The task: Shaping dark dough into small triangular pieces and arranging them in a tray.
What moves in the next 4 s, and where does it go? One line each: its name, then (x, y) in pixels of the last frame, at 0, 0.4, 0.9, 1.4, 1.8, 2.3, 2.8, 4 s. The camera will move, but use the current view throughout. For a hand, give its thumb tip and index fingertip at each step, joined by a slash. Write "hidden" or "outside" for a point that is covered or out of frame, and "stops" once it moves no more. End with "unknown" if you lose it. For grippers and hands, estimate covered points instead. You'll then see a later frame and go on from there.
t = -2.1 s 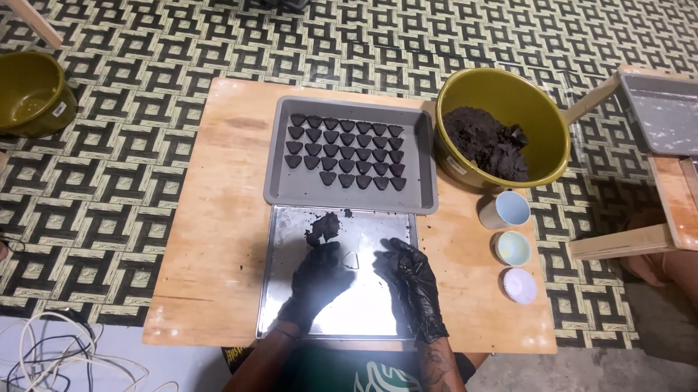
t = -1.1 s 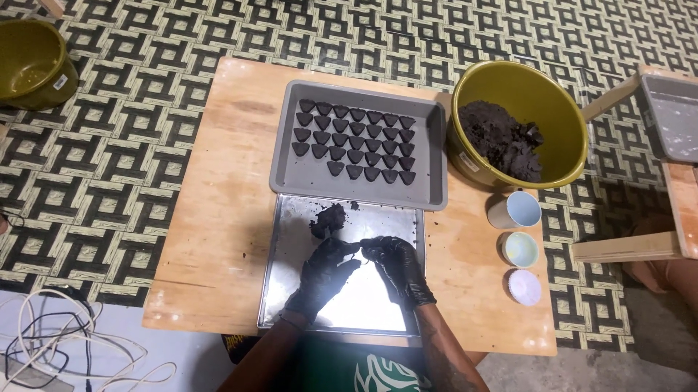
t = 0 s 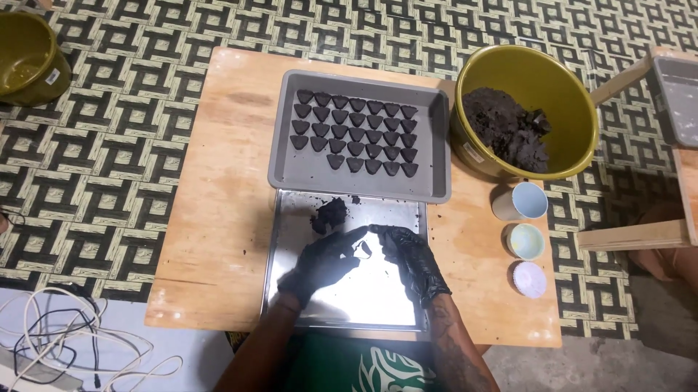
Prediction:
left hand: (360, 260)/(366, 233) (358, 256)/(356, 252) (358, 254)/(351, 256) (370, 251)/(352, 257) (375, 243)/(353, 251) (371, 258)/(352, 268) (371, 257)/(354, 262) (362, 261)/(378, 252)
right hand: (386, 230)/(378, 228) (378, 243)/(378, 235) (370, 232)/(374, 229) (368, 238)/(372, 232) (387, 226)/(386, 217) (376, 242)/(374, 238) (370, 247)/(377, 245) (392, 244)/(393, 227)

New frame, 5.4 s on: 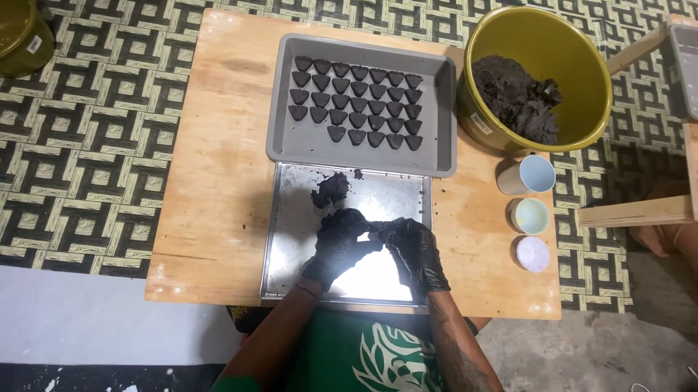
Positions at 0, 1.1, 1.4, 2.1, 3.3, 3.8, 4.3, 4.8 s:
left hand: (385, 242)/(375, 232) (388, 221)/(369, 237) (380, 234)/(370, 237) (388, 247)/(373, 232) (381, 237)/(378, 217) (379, 232)/(376, 225) (371, 219)/(379, 221) (377, 247)/(371, 218)
right hand: (387, 227)/(392, 223) (409, 214)/(410, 210) (416, 216)/(412, 209) (413, 220)/(413, 203) (388, 220)/(388, 218) (396, 220)/(397, 218) (390, 219)/(390, 212) (380, 248)/(389, 213)

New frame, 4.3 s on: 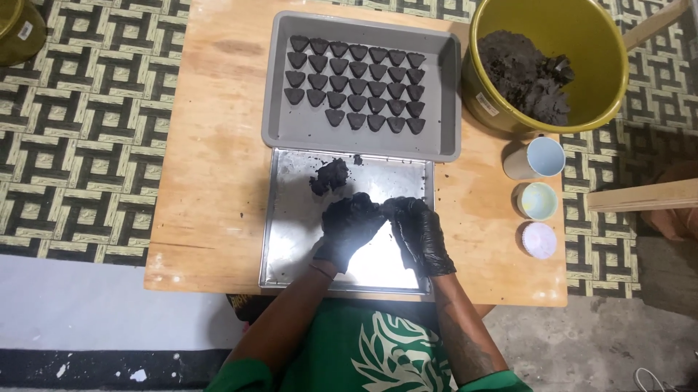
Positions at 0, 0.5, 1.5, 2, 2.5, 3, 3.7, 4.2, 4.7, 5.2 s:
small triangular metal mold: (373, 220) (375, 221) (368, 208) stops
left hand: (369, 206)/(378, 208) (375, 235)/(370, 205) (374, 225)/(364, 221) (371, 225)/(362, 223) (376, 224)/(366, 221) (379, 224)/(367, 215) (377, 226)/(372, 210) (375, 227)/(373, 208) stops
right hand: (390, 206)/(389, 199) (379, 236)/(388, 201) (358, 253)/(369, 208) (357, 255)/(365, 208) (357, 248)/(364, 208) (355, 250)/(368, 209) (352, 245)/(372, 205) (357, 243)/(370, 210) (357, 251)/(368, 215) (356, 245)/(368, 222)

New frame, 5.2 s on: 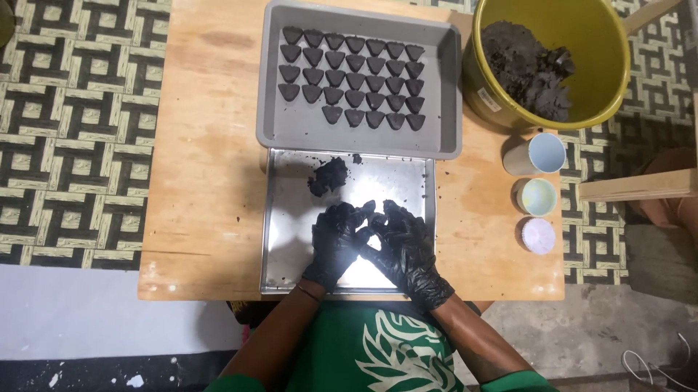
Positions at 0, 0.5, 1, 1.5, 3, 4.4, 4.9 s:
small triangular metal mold: (369, 207) (363, 205) (367, 213) (375, 218) stops
left hand: (373, 225)/(373, 209) (373, 222)/(370, 205) (375, 225)/(364, 217) (376, 230)/(368, 214) (375, 227)/(362, 224) (382, 236)/(364, 218) (379, 214)/(374, 212)
right hand: (359, 245)/(370, 222) (351, 243)/(367, 221) (377, 217)/(375, 214) (409, 200)/(413, 203) (372, 217)/(379, 215) (370, 216)/(380, 211) (394, 200)/(397, 194)

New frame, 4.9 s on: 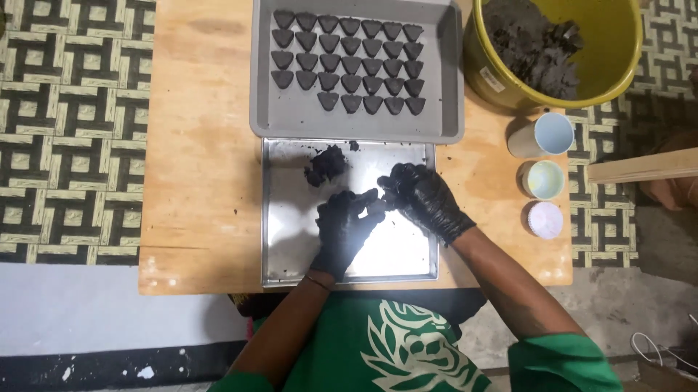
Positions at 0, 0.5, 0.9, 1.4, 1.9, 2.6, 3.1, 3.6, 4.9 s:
small triangular metal mold: (376, 207) (374, 207) (377, 208) (376, 206) (379, 206) (377, 203) (377, 201) hidden (359, 196)
left hand: (380, 203)/(375, 201) (369, 197)/(371, 197) (364, 192)/(359, 197) (335, 196)/(338, 191) (345, 192)/(346, 187) (370, 215)/(368, 196) (372, 220)/(364, 219) (386, 209)/(395, 173) (364, 203)/(347, 176)
right hand: (396, 188)/(398, 181) (380, 200)/(386, 162) (371, 194)/(396, 150) (363, 195)/(396, 146) (368, 205)/(392, 153) (376, 197)/(378, 191) (394, 198)/(391, 190) (403, 195)/(426, 190) (395, 221)/(384, 205)

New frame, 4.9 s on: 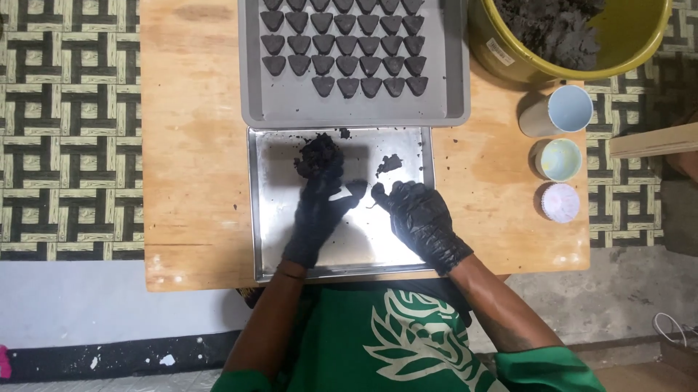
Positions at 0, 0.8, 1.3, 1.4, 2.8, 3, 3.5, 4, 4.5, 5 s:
small scrap of dark dough: (389, 164) (389, 164) (389, 164) (389, 164) (389, 164) (387, 173) (383, 191) hidden hidden hidden
left hand: (362, 196)/(343, 169) (350, 187)/(333, 169) (368, 204)/(339, 170) (366, 200)/(339, 170) (355, 202)/(343, 176) (355, 205)/(344, 169) (362, 196)/(347, 175) (349, 190)/(345, 185) (358, 190)/(347, 185) (359, 191)/(352, 188)
right hand: (397, 212)/(384, 195) (371, 224)/(370, 223) (351, 216)/(361, 188) (347, 229)/(363, 204) (343, 197)/(343, 181) (370, 190)/(355, 157) (393, 201)/(385, 192) (376, 197)/(374, 194) (369, 193)/(364, 193) (376, 194)/(380, 184)

